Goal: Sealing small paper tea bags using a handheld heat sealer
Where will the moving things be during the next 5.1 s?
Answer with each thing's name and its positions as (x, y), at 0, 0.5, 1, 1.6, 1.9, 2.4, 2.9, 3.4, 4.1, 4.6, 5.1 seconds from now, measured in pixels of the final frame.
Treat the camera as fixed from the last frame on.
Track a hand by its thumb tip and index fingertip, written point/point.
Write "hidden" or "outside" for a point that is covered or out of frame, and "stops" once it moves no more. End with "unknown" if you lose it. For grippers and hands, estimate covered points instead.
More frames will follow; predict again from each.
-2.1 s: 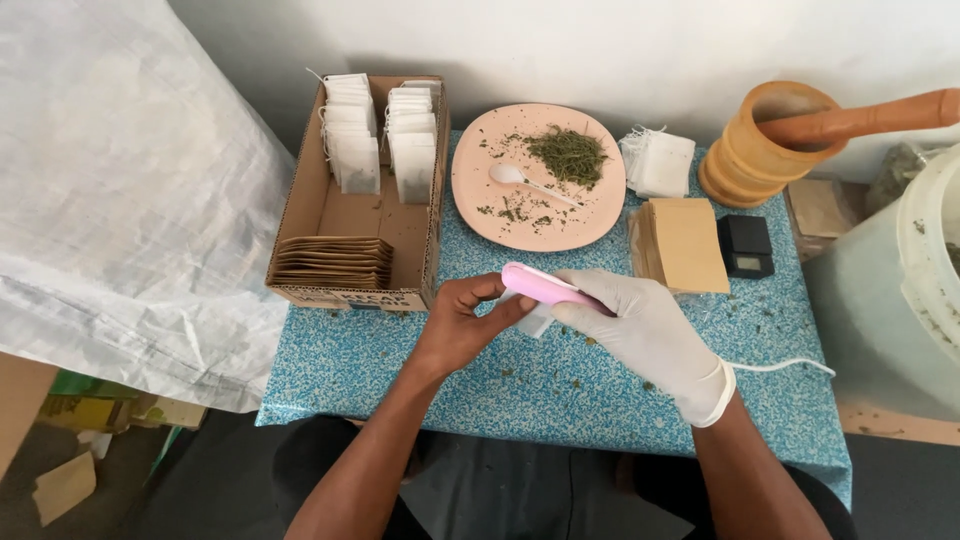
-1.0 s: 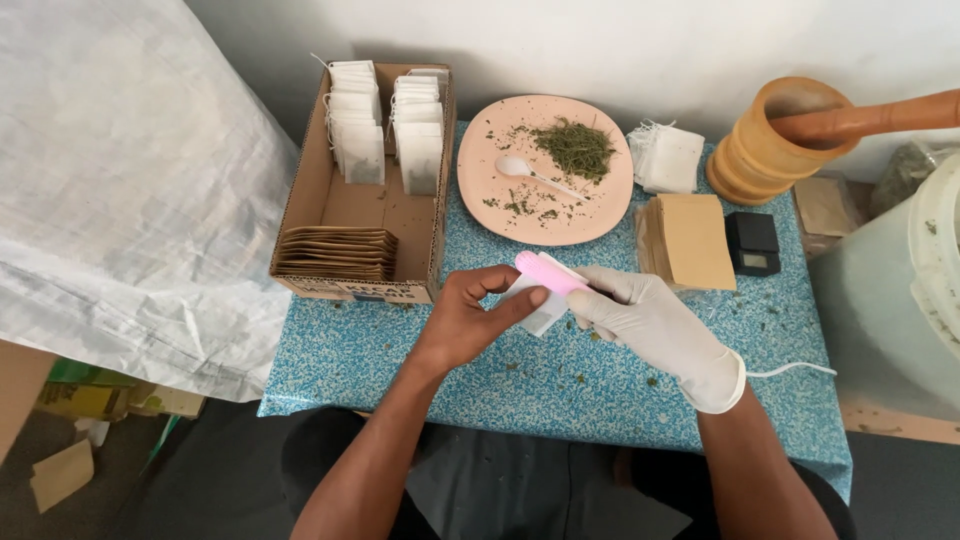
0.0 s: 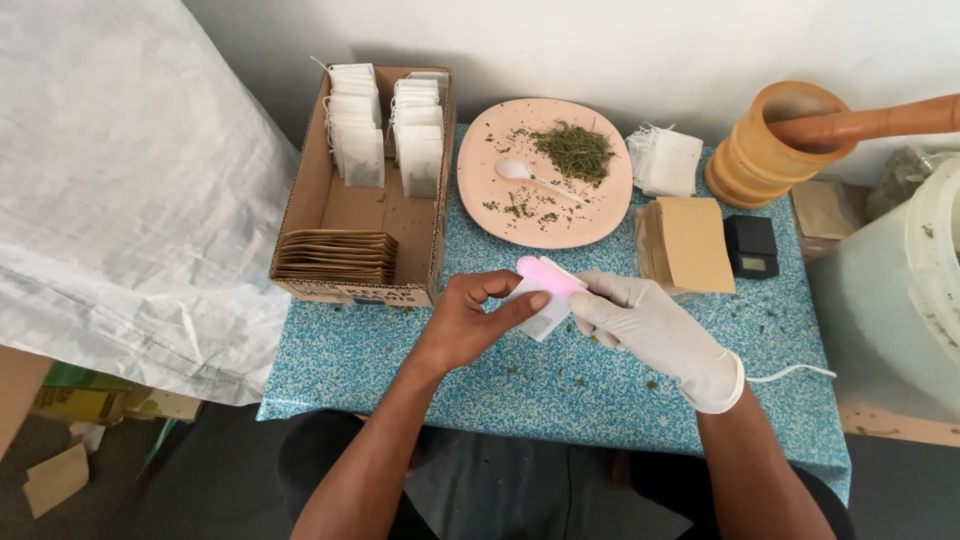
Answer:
pink handheld heat sealer: (569, 288) (571, 287) (574, 288) (628, 257) (607, 281) (574, 306) (576, 309) (607, 320) stops
white filled tea bag: (538, 305) (540, 304) (543, 301) (518, 262) (501, 252) (509, 256) stops
brown kraft paper pouch: (696, 245) (696, 245) (696, 245) (696, 245) (696, 245) (696, 245) (696, 245) (696, 245) (696, 245) (716, 225) (746, 198)
left hand: (544, 300)/(544, 305) (540, 299)/(544, 303) (537, 297)/(539, 302) (515, 267)/(518, 271) (496, 251)/(503, 254) (502, 256)/(509, 258) (508, 260)/(514, 262) stops
right hand: (566, 290)/(554, 296) (565, 290)/(552, 296) (565, 296)/(553, 279) (611, 269)/(616, 240) (577, 299)/(597, 253) (553, 321)/(569, 284) (555, 327)/(571, 285) (625, 280)/(628, 265) (702, 299)/(701, 273) (755, 243)/(735, 262) (781, 225)/(754, 207)

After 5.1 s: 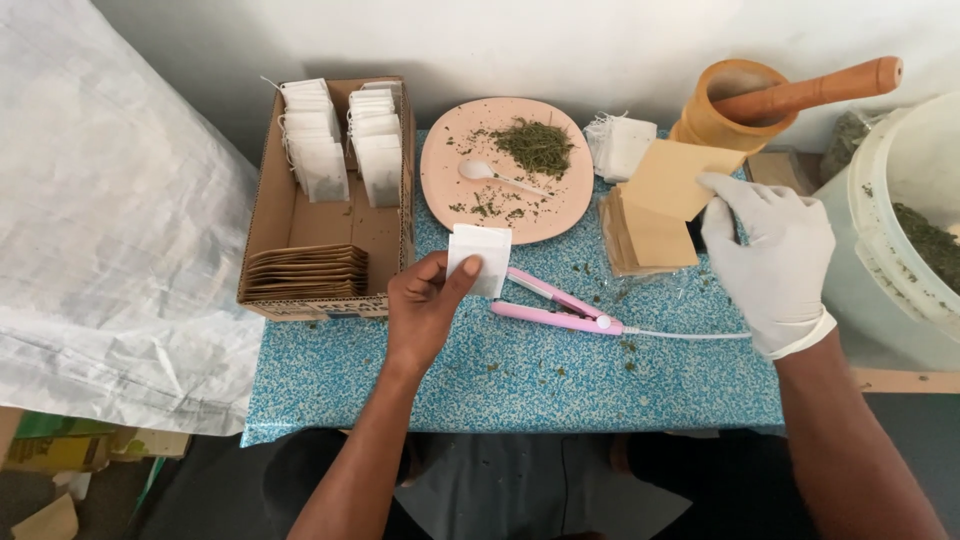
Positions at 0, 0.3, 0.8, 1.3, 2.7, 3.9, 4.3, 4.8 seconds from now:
white filled tea bag: (478, 260) (481, 263) (508, 285) (521, 293) (582, 234) hidden hidden hidden
brown kraft paper pouch: (679, 179) (634, 184) (531, 276) (510, 324) (504, 308) (501, 319) (503, 312) (514, 332)
left hand: (474, 266)/(480, 256) (475, 268)/(482, 263) (508, 292)/(509, 289) (511, 300)/(519, 293) (492, 290)/(497, 307) (502, 294)/(494, 317) (495, 307)/(489, 329) (510, 325)/(498, 341)
right hand: (729, 200)/(702, 185) (689, 195)/(667, 178) (570, 265)/(571, 163) (543, 290)/(537, 201) (586, 246)/(581, 268) (503, 311)/(511, 330) (520, 296)/(526, 315) (514, 334)/(518, 334)

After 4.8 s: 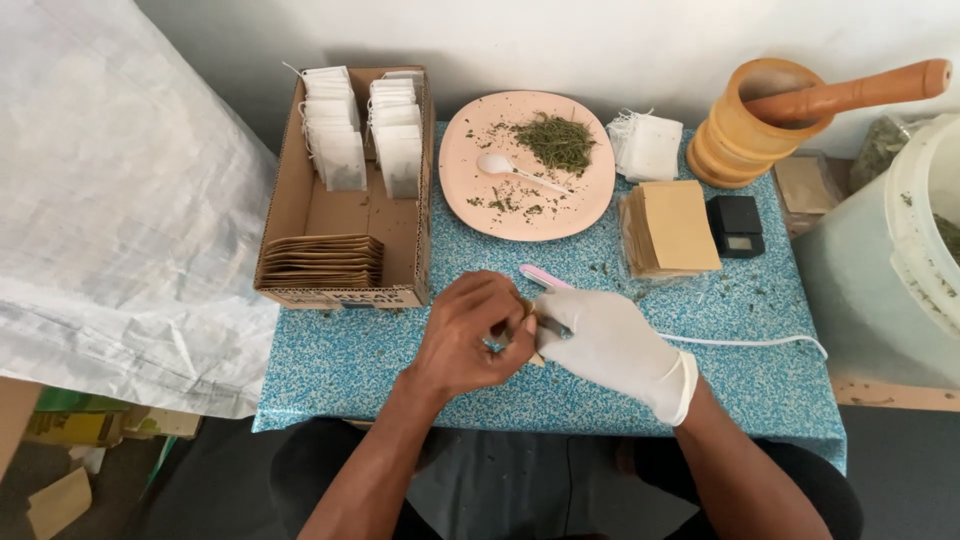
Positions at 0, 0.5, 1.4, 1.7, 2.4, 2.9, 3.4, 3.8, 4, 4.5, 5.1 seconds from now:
white filled tea bag: hidden hidden hidden hidden hidden (614, 265) (591, 278) (576, 273) (575, 269) (562, 260) (550, 257)
brown kraft paper pouch: (533, 330) (537, 328) (544, 340) (545, 346) (551, 338) (530, 316) (534, 319) (537, 317) (536, 315) (532, 307) (525, 298)
left hand: (526, 323)/(513, 338) (543, 360)/(563, 277) (561, 370)/(571, 297) (570, 373)/(576, 300) (552, 362)/(560, 308) (544, 349)/(529, 280) (557, 354)/(536, 274) (564, 358)/(534, 273) (565, 357)/(532, 272) (565, 347)/(525, 261) (555, 323)/(510, 256)
right hand: (530, 332)/(533, 332) (540, 322)/(534, 320) (554, 332)/(566, 340) (545, 343)/(541, 333) (575, 324)/(550, 291) (626, 268)/(623, 261) (600, 279)/(599, 271) (588, 278)/(577, 263) (584, 277)/(574, 260) (552, 278)/(553, 251) (561, 267)/(553, 251)

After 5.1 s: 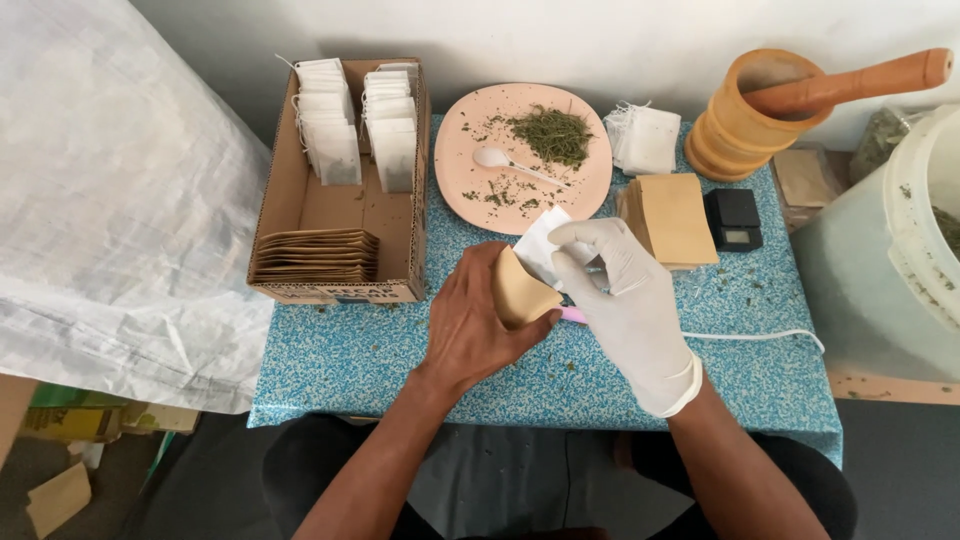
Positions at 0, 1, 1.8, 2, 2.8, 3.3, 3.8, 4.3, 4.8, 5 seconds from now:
white filled tea bag: (545, 251) (534, 270) (531, 278) (531, 283) (538, 299) (535, 296) hidden hidden hidden hidden
brown kraft paper pouch: (521, 293) (512, 288) (510, 290) (510, 290) (515, 294) (514, 293) (525, 303) (523, 318) (518, 333) (519, 328)
left hand: (551, 317)/(505, 249) (537, 306)/(497, 245) (535, 302)/(502, 252) (534, 302)/(504, 256) (529, 298)/(508, 271) (536, 296)/(511, 274) (542, 303)/(524, 280) (494, 328)/(526, 291) (501, 350)/(528, 312) (502, 346)/(528, 301)
right hand: (555, 261)/(548, 245) (539, 271)/(537, 268) (541, 280)/(528, 274) (538, 283)/(521, 270) (507, 303)/(507, 287) (517, 310)/(503, 285) (494, 329)/(484, 306) (516, 354)/(514, 346) (527, 377)/(509, 339) (518, 377)/(504, 325)

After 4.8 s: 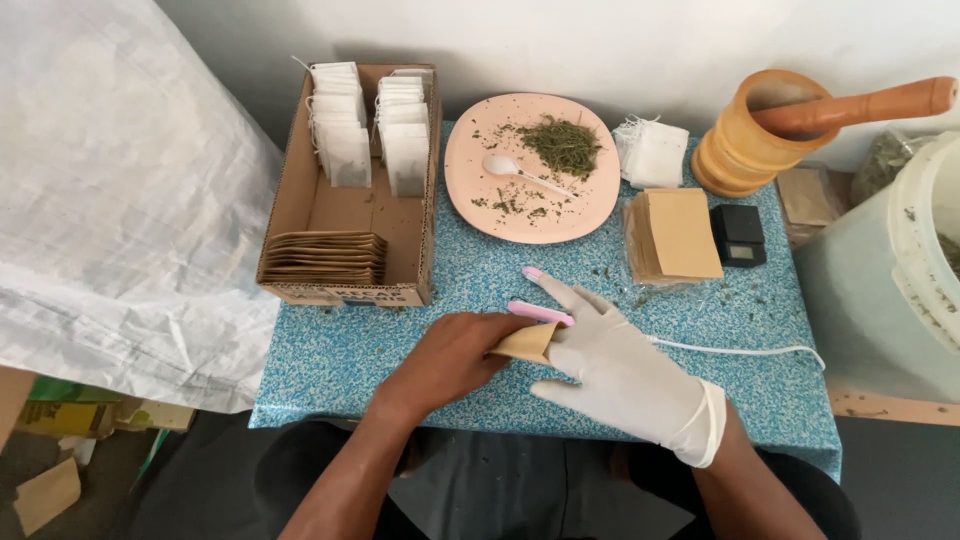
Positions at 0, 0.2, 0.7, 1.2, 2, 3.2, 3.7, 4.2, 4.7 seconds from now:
left hand: (506, 359)/(534, 322) (508, 355)/(534, 311) (505, 350)/(538, 313) (507, 353)/(542, 310) (508, 343)/(544, 311) (517, 350)/(555, 311) (535, 364)/(554, 321) (534, 361)/(572, 324) (542, 363)/(562, 320)
right hand: (533, 387)/(516, 348) (524, 386)/(512, 334) (521, 378)/(531, 357) (522, 380)/(525, 342) (529, 365)/(524, 338) (533, 376)/(527, 343) (544, 379)/(539, 355) (537, 388)/(519, 362) (543, 368)/(546, 356)

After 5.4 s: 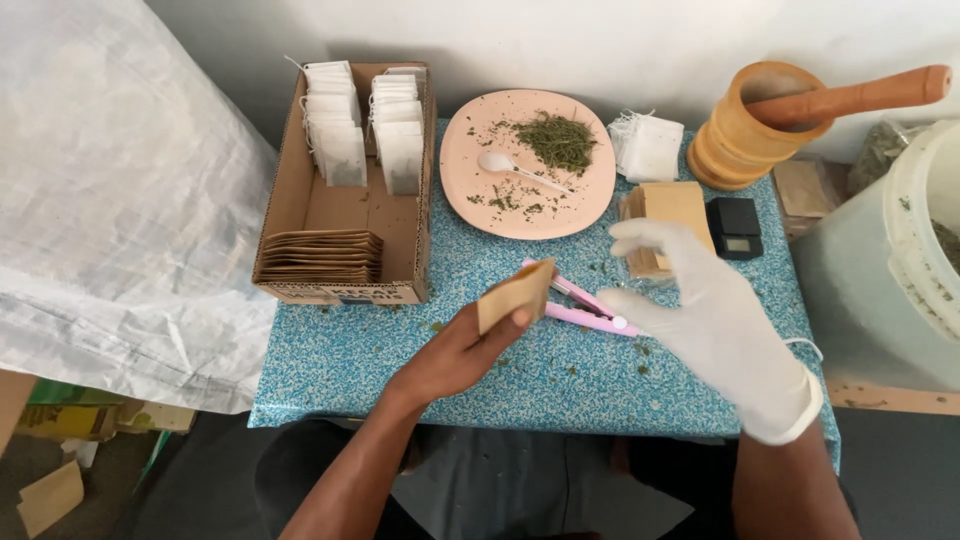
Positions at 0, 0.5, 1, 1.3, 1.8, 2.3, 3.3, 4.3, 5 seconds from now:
brown kraft paper pouch: (514, 297) (515, 315) (525, 297) (524, 300) (505, 283) (510, 290) (526, 327) (529, 346) (531, 355)
left hand: (530, 314)/(547, 261) (524, 320)/(550, 287) (527, 306)/(532, 292) (526, 300)/(529, 293) (496, 272)/(497, 290) (499, 276)/(501, 292) (519, 300)/(519, 307) (510, 302)/(507, 320) (514, 297)/(520, 306)
right hand: (605, 299)/(612, 239) (520, 347)/(516, 323) (529, 315)/(524, 306) (526, 309)/(524, 312) (528, 326)/(530, 331) (512, 320)/(518, 288) (526, 304)/(559, 343) (535, 303)/(546, 331) (547, 294)/(549, 322)

